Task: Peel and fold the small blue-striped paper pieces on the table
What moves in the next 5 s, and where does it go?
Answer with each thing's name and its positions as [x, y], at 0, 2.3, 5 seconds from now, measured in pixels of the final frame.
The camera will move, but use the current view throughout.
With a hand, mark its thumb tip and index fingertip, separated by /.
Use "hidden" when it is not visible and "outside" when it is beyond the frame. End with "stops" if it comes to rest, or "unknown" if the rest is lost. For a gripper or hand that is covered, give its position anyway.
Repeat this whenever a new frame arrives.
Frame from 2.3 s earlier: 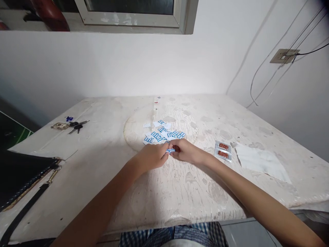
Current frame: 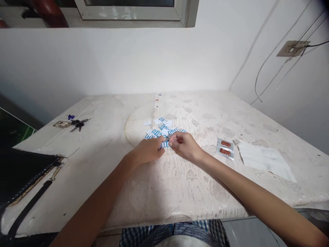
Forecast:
stack of blue-striped paper pieces: [165, 144] [172, 144] [173, 146]
left hand: [161, 148]/[161, 147] [168, 147]/[167, 146] [169, 148]/[167, 150]

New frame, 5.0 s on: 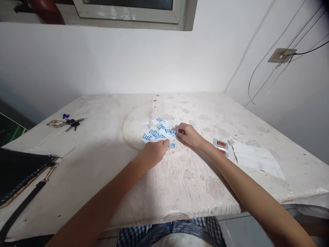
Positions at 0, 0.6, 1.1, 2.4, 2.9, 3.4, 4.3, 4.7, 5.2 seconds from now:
small blue-striped paper piece: [176, 132] [170, 141] hidden hidden hidden hidden hidden hidden hidden
small blue-striped paper piece: hidden [170, 130] [170, 130] [171, 129] [171, 130] [170, 130] [170, 137] hidden hidden
left hand: [167, 147]/[165, 150] [167, 150]/[165, 150] [165, 148]/[164, 149] [166, 148]/[164, 150] [166, 147]/[165, 150] [166, 147]/[164, 149] [162, 142]/[162, 144] [164, 146]/[162, 149] [164, 146]/[165, 147]
right hand: [178, 132]/[174, 132] [174, 147]/[177, 148] [178, 129]/[176, 130] [174, 131]/[170, 124] [173, 134]/[169, 124] [174, 132]/[171, 131] [174, 135]/[168, 138] [174, 145]/[169, 147] [169, 146]/[169, 143]

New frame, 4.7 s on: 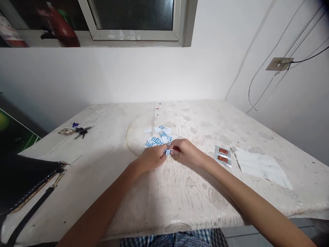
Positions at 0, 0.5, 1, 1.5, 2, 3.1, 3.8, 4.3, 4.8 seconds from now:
small blue-striped paper piece: hidden hidden [170, 140] [170, 140] [175, 137] [172, 138] [167, 149] hidden hidden
right hand: [175, 152]/[171, 154] [171, 153]/[171, 151] [172, 147]/[172, 146] [173, 146]/[168, 138] [175, 137]/[173, 137] [176, 137]/[176, 135] [173, 150]/[170, 150] [174, 150]/[167, 150] [173, 153]/[168, 152]

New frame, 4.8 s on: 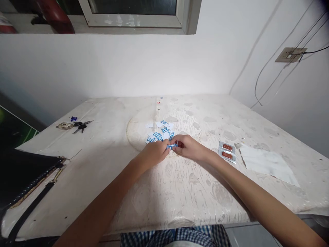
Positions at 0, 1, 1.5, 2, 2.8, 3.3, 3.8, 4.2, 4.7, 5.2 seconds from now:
small blue-striped paper piece: hidden hidden hidden hidden [167, 136] [171, 137] [175, 133] [175, 136] [172, 140] [179, 135]
right hand: [176, 148]/[171, 147] [176, 147]/[173, 149] [177, 148]/[173, 148] [177, 149]/[171, 147] [179, 141]/[165, 139] [176, 137]/[174, 138] [180, 132]/[178, 131] [183, 136]/[178, 135] [178, 141]/[167, 141] [180, 136]/[174, 134]

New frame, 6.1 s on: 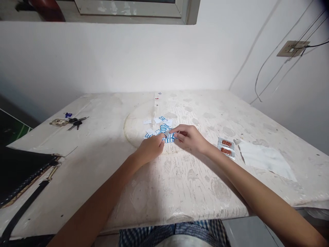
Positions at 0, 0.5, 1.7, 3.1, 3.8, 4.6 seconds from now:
small blue-striped paper piece: hidden hidden [169, 132] [172, 127] [176, 125] [174, 135]
left hand: [163, 140]/[163, 143] [164, 144]/[162, 145] [160, 141]/[161, 143] [161, 141]/[160, 145] [163, 141]/[168, 138] [165, 142]/[166, 140]
right hand: [175, 135]/[169, 135] [173, 140]/[173, 142] [176, 136]/[171, 130] [175, 129]/[173, 127] [180, 123]/[181, 124] [176, 133]/[172, 132]

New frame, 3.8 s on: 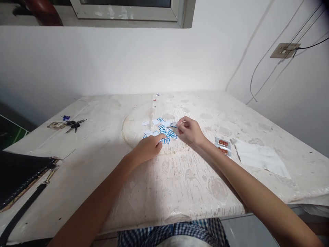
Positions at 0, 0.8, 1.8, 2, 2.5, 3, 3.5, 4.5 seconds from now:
small blue-striped paper piece: [173, 126] [171, 136] [167, 137] [167, 138] hidden hidden hidden hidden
small blue-striped paper piece: hidden hidden hidden hidden [171, 129] [171, 130] [170, 134] [168, 136]
right hand: [177, 124]/[179, 125] [173, 134]/[170, 133] [168, 140]/[164, 134] [168, 142]/[162, 135] [172, 134]/[171, 130] [173, 132]/[170, 121] [176, 137]/[170, 117] [171, 145]/[162, 128]

